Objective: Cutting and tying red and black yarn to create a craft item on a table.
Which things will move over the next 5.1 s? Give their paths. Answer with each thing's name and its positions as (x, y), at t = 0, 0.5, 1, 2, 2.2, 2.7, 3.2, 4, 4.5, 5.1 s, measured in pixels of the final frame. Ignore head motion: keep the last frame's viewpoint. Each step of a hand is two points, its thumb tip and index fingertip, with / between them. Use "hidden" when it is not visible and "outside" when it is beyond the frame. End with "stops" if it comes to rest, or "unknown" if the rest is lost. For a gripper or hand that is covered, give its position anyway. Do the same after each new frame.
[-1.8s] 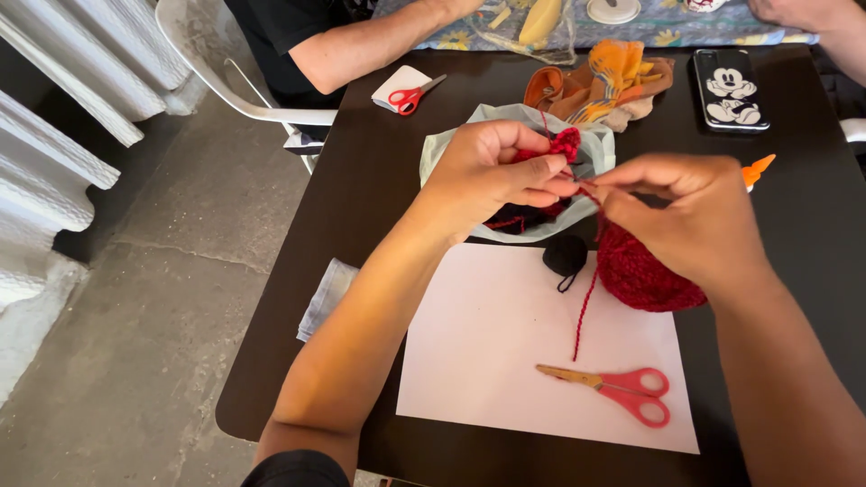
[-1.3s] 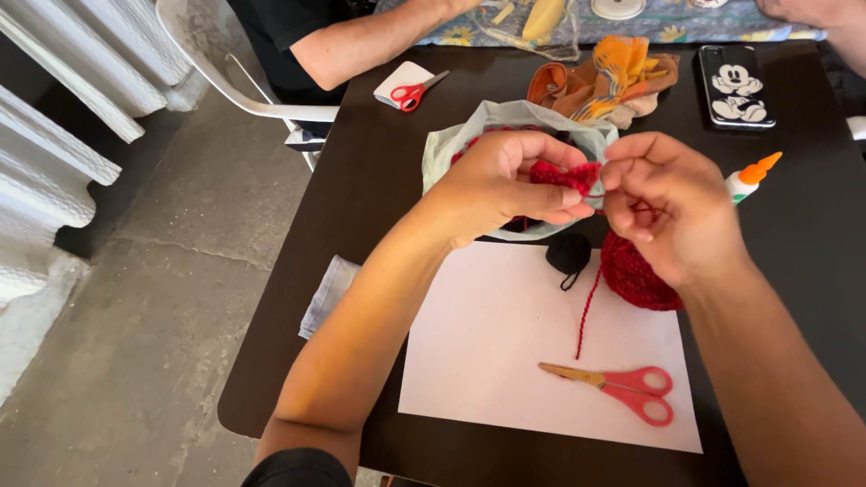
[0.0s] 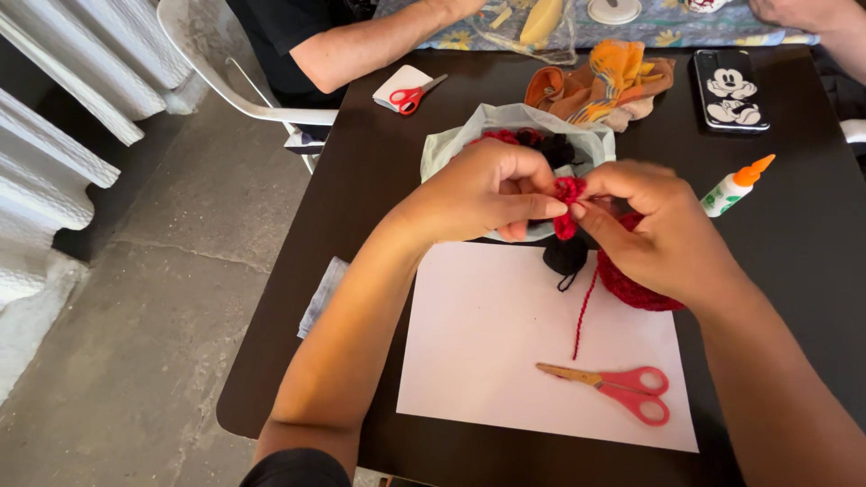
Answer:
small red yarn bundle: (567, 206) (580, 193) (575, 183) (555, 187) (554, 171) (528, 164) (530, 210) (545, 205) (569, 200) (584, 194)
left hand: (565, 210)/(552, 209) (572, 194)/(562, 209) (570, 181)/(552, 191) (569, 196)/(562, 197) (562, 182)/(556, 185) (536, 187)/(504, 188) (534, 231)/(532, 223) (537, 207)/(540, 208) (572, 193)/(564, 193) (594, 205)/(594, 207)
right hand: (575, 208)/(580, 225) (587, 202)/(588, 212) (599, 184)/(598, 188) (605, 184)/(591, 190) (599, 188)/(581, 194) (576, 190)/(571, 195) (547, 226)/(546, 227) (562, 201)/(553, 200) (578, 176)/(573, 179) (612, 166)/(604, 170)

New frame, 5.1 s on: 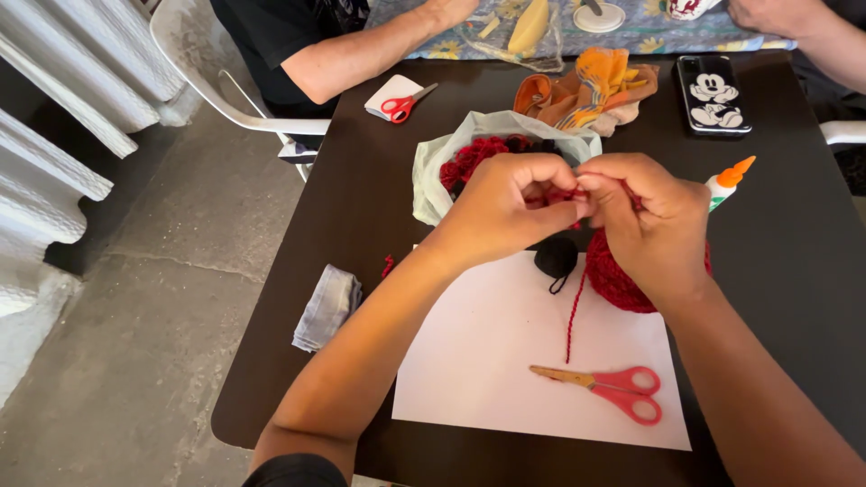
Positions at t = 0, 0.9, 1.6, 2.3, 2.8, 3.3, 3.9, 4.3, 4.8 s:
small red yarn bundle: (566, 198) (589, 192) (572, 171) (575, 174) (574, 180) (587, 179) (628, 265) (630, 288) (581, 201)
left hand: (576, 208)/(576, 210) (579, 177)/(586, 171) (567, 170)/(567, 170) (584, 185)/(583, 178) (580, 184)/(585, 180) (572, 176)/(562, 192) (598, 259)/(611, 256) (596, 293)/(620, 273) (562, 199)/(563, 211)
right hand: (592, 170)/(584, 174) (594, 159)/(597, 156) (585, 177)/(593, 163) (628, 191)/(623, 197) (591, 188)/(591, 178) (622, 167)/(625, 184) (635, 204)/(651, 223) (647, 216)/(658, 243) (586, 196)/(582, 201)

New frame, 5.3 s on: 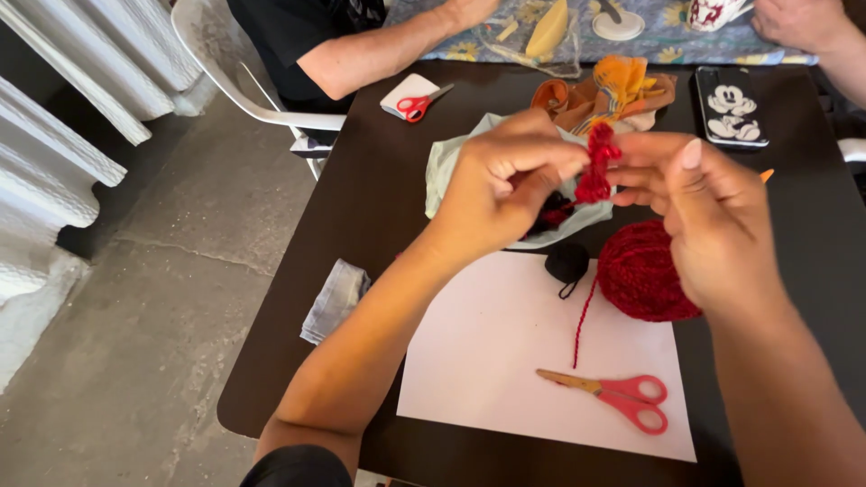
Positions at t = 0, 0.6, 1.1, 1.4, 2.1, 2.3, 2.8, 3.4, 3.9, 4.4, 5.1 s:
small red yarn bundle: (597, 164) (531, 186) hidden hidden hidden hidden hidden hidden hidden hidden hidden
large red yarn ball: (651, 271) (651, 271) (651, 271) (656, 265) (669, 236) (670, 246) (641, 237) (647, 232) (629, 243) (656, 242) (672, 252)
left hand: (571, 158)/(585, 171) (524, 174)/(531, 160) (535, 219)/(537, 202) (556, 240)/(575, 207) (602, 268)/(605, 274) (569, 177)/(586, 191) (378, 46)/(401, 45) (401, 107)/(419, 110) (584, 343)/(572, 350) (590, 308)/(577, 320) (554, 334)/(545, 348)
right hand: (679, 154)/(623, 149) (650, 245)/(653, 209) (641, 236)/(640, 213) (640, 298)/(640, 225) (673, 275)/(665, 187) (664, 273)/(652, 202) (664, 277)/(644, 188) (681, 271)/(661, 179) (650, 274)/(642, 197) (690, 272)/(668, 184) (676, 278)/(697, 201)

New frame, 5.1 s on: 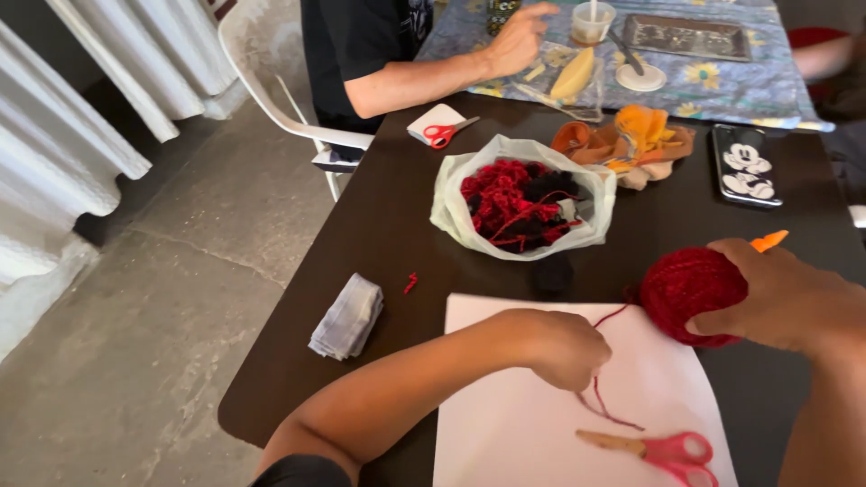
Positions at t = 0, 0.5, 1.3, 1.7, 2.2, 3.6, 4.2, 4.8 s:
white paper sheet: (579, 395) (579, 395) (569, 408) stops
looped length of red yarn: hidden hidden hidden hidden (619, 272) (635, 269) (631, 279) (599, 213)
left hand: (568, 366)/(558, 379) (567, 343)/(554, 352) (479, 370)/(482, 374) (622, 325)/(623, 335) (603, 299)/(624, 290) (622, 305)/(653, 277) (606, 297)/(650, 284) (578, 232)/(608, 204)
right hand: (693, 323)/(716, 249) (723, 331)/(726, 278) outside/(630, 426) (620, 383)/(638, 271) (664, 252)/(665, 267) (675, 222)/(674, 229) (678, 232)/(665, 238) (606, 287)/(603, 289)

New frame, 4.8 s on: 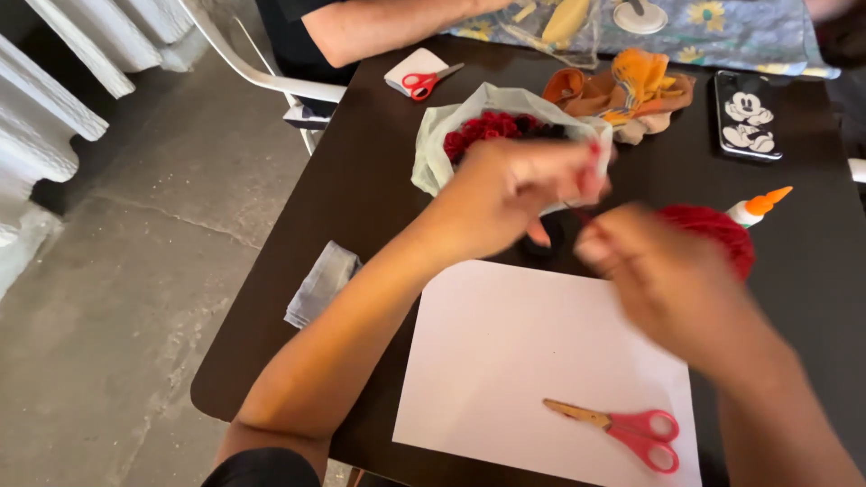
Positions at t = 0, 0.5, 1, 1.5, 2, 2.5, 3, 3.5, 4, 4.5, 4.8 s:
large red yarn ball: (701, 246) (701, 246) (672, 256) (706, 262) (643, 241) stops
looped length of red yarn: (590, 170) (604, 166) (541, 260) (374, 92) (511, 129) (585, 149) (623, 195) (639, 233) (627, 242) (604, 213) (602, 207)
left hand: (567, 192)/(601, 160) (595, 202)/(629, 152) (536, 273)/(514, 272) (366, 155)/(347, 178) (479, 133)/(522, 110) (580, 147)/(609, 119) (604, 227)/(649, 173) (637, 251)/(630, 263) (623, 240)/(628, 277) (569, 225)/(592, 246) (601, 219)/(587, 258)
right hand: (595, 252)/(591, 254) (581, 261)/(579, 272) (644, 299)/(631, 217) (680, 235)/(661, 185) (623, 261)/(660, 146) (586, 273)/(571, 268) (616, 244)/(604, 255) (644, 212)/(627, 224) (652, 202)/(638, 212) (637, 219)/(631, 219) (679, 261)/(677, 224)

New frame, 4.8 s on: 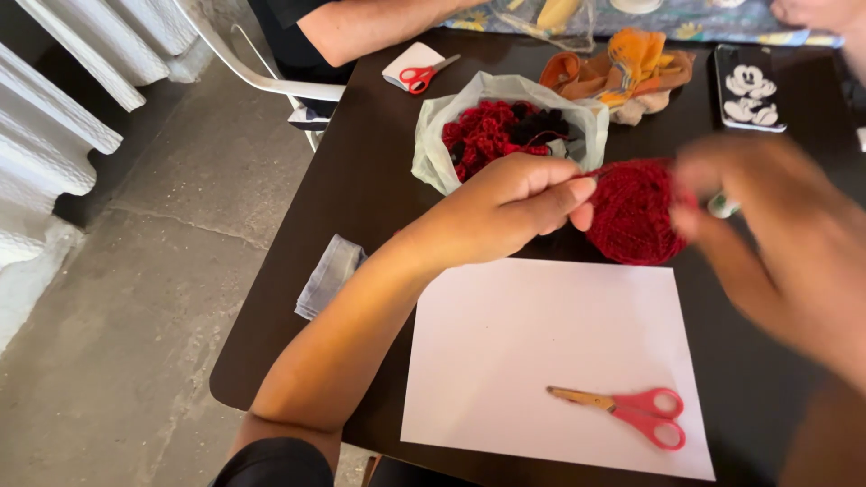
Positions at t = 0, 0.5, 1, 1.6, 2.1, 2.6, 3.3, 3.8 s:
pink-red scissors with rusty blades: (622, 405) (629, 404) (626, 390) (582, 327) (594, 321) (618, 373) stops
looped length of red yarn: (591, 177) (509, 232) (517, 247) (534, 276) (531, 276) (501, 244) (511, 241) (613, 173)
left hand: (590, 189)/(579, 229) (502, 217)/(517, 255) (506, 240)/(511, 276) (527, 273)/(525, 304) (523, 273)/(521, 304) (488, 235)/(500, 262) (502, 228)/(518, 251) (621, 174)/(603, 200)
right hand: (673, 228)/(670, 192) (689, 441)/(669, 401) (633, 420)/(620, 424) (589, 373)/(589, 397) (597, 371)/(602, 392) (667, 404)/(678, 389) (620, 231)/(611, 229) (658, 177)/(657, 153)

